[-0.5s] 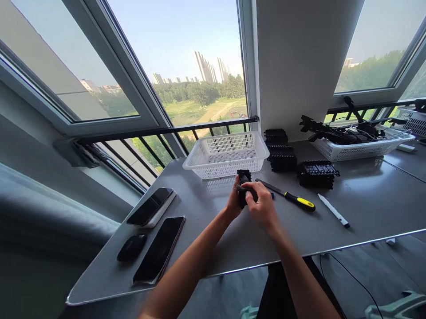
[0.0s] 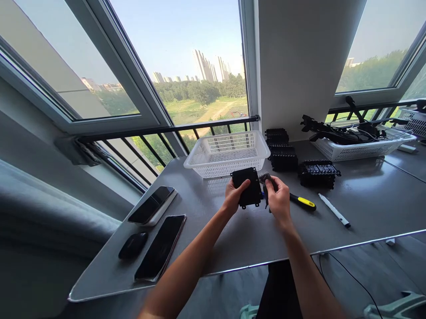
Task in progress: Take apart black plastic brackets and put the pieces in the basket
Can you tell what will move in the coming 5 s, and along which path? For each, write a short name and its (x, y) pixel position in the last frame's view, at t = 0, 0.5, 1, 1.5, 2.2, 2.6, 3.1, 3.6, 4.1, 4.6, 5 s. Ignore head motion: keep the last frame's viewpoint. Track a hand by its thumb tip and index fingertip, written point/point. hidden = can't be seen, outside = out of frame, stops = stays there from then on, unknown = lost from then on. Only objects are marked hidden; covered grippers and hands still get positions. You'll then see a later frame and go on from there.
black plastic bracket: (247, 187) (252, 192) (251, 192) (242, 184) (247, 189) (245, 187) (252, 195) (236, 183) (254, 196) (241, 184) (252, 192)
gray sandpaper strip: (268, 186) (272, 186) (271, 196) (267, 196) (267, 193) (275, 187) (269, 187) (251, 192) (264, 183) (248, 198) (270, 187)
left hand: (250, 181)/(246, 176) (257, 186)/(252, 179) (255, 185)/(251, 180) (244, 177)/(241, 174) (248, 180)/(246, 177) (247, 179)/(244, 176) (253, 183)/(252, 183) (229, 171)/(233, 174) (255, 183)/(255, 183) (233, 172)/(237, 175) (244, 177)/(250, 178)
right hand: (267, 179)/(263, 178) (267, 179)/(267, 179) (264, 183)/(265, 187) (263, 187)/(265, 185) (261, 189)/(261, 191) (270, 182)/(269, 179) (266, 183)/(261, 176) (251, 197)/(244, 198) (263, 185)/(256, 176) (250, 203)/(242, 207) (267, 184)/(261, 176)

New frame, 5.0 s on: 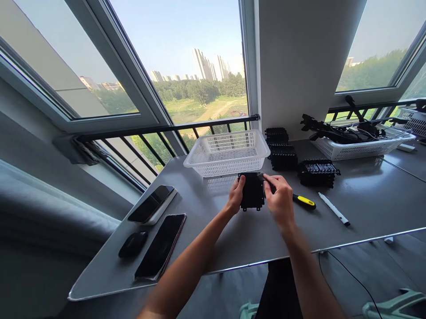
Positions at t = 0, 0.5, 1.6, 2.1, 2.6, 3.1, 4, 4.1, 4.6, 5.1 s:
black plastic bracket: (252, 191) (249, 190) (253, 195) (243, 185) (255, 199) (244, 184) (258, 180) (258, 185) (256, 192) (253, 192)
gray sandpaper strip: (270, 186) (256, 187) hidden (246, 196) hidden hidden (271, 190) (274, 188) (276, 184) (272, 186)
left hand: (244, 176)/(249, 177) (240, 175)/(246, 179) (243, 178)/(253, 185) (233, 175)/(242, 175) (252, 182)/(262, 186) (232, 173)/(241, 174) (254, 191)/(253, 173) (256, 193)/(257, 177) (256, 185)/(252, 178) (253, 182)/(251, 178)
right hand: (266, 183)/(261, 175) (255, 192)/(247, 191) (254, 191)/(245, 188) (250, 199)/(241, 197) (260, 187)/(252, 181) (248, 209)/(238, 212) (277, 179)/(276, 178) (280, 178)/(279, 177) (273, 178)/(271, 176) (269, 182)/(265, 177)

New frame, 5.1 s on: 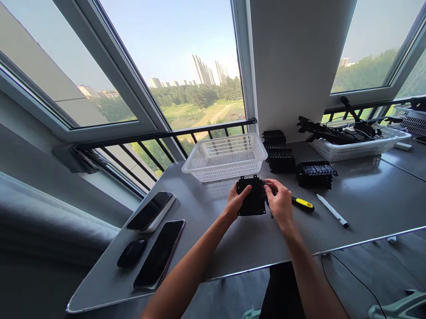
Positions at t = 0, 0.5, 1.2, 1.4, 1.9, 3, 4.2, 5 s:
black plastic bracket: (252, 196) (252, 198) (244, 193) (244, 193) (251, 200) (245, 193) (249, 182) (251, 177)
gray sandpaper strip: (270, 190) (272, 191) (265, 201) (264, 200) (270, 193) (262, 193) (249, 227) (249, 227)
left hand: (251, 186)/(249, 182) (254, 188)/(250, 185) (244, 181)/(243, 179) (244, 181)/(243, 180) (254, 187)/(253, 186) (246, 182)/(246, 181) (243, 191)/(240, 184) (248, 187)/(247, 183)
right hand: (266, 185)/(263, 181) (267, 185)/(263, 183) (259, 200)/(255, 197) (258, 198)/(254, 196) (266, 186)/(264, 184) (259, 191)/(255, 191) (258, 189)/(256, 185) (259, 190)/(259, 178)

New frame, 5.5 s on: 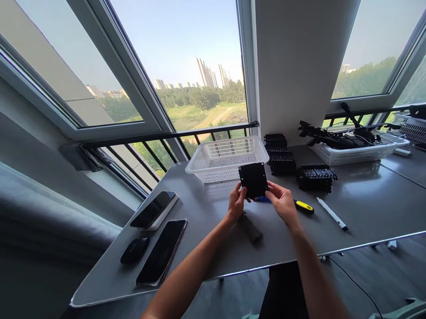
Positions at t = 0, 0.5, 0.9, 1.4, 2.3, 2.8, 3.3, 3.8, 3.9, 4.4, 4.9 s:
black plastic bracket: (253, 180) (252, 179) (253, 180) (254, 182) (259, 185) (260, 185) (257, 185) (259, 186) (259, 186) (261, 188) (263, 190)
white marker pen: (332, 214) (333, 210) (331, 203) (288, 189) (269, 191) (270, 191) (272, 196) (272, 196) (272, 196) (276, 192) (276, 191)
left hand: (247, 187)/(248, 187) (247, 186)/(247, 184) (248, 186)/(247, 186) (247, 187)/(248, 187) (251, 192)/(252, 191) (252, 193)/(253, 193) (250, 190)/(251, 191) (251, 190)/(251, 191) (251, 190)/(252, 191) (254, 190)/(254, 192) (255, 192)/(256, 193)
right hand: (266, 190)/(266, 180) (322, 206)/(323, 203) (322, 202)/(321, 201) (287, 187)/(284, 176) (262, 191)/(263, 197) (263, 191)/(264, 198) (265, 194)/(265, 193) (265, 194)/(263, 193) (264, 195)/(263, 193) (272, 190)/(270, 183) (272, 189)/(270, 181)

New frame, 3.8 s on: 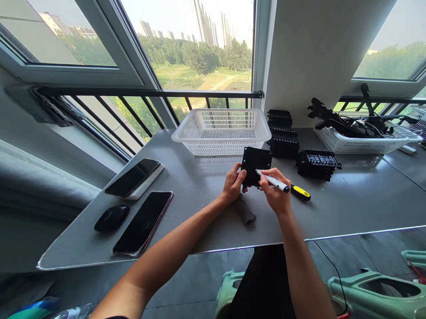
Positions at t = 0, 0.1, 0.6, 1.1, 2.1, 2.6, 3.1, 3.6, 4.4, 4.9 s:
black plastic bracket: (256, 167) (256, 167) (258, 170) (260, 172) (235, 152) (228, 150) (234, 157) (244, 163) hidden hidden
white marker pen: (273, 181) (273, 181) (279, 177) (279, 176) (270, 174) (272, 192) (275, 197) stops
left hand: (247, 171)/(247, 172) (247, 170)/(247, 171) (250, 171)/(249, 173) (251, 174)/(251, 174) (227, 160)/(228, 162) (217, 157)/(221, 160) (219, 159)/(224, 161) (222, 151)/(230, 154) unknown
right hand: (262, 177)/(260, 176) (262, 177)/(260, 176) (271, 173)/(270, 165) (272, 172)/(270, 163) (267, 178)/(262, 168) (271, 196)/(264, 182) (272, 194)/(269, 185) (246, 135)/(243, 142) unknown

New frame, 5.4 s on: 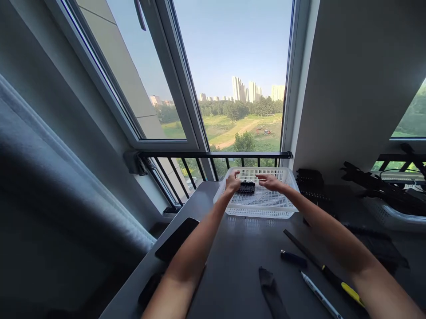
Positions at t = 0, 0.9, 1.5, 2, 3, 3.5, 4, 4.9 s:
black plastic bracket: (376, 244) (361, 244) (319, 235) (295, 237) (298, 244) (299, 245) (300, 244) (302, 248)
left hand: (240, 181)/(241, 174) (260, 236)/(269, 235) (274, 246)/(277, 242) (276, 249)/(276, 246) (276, 250)/(277, 248) (278, 250)/(277, 247) (279, 251)/(277, 247) (282, 255)/(280, 254)
right hand: (258, 181)/(254, 177) (373, 254)/(361, 244) (314, 255)/(304, 244) (288, 257)/(280, 250) (290, 259)/(281, 254) stops

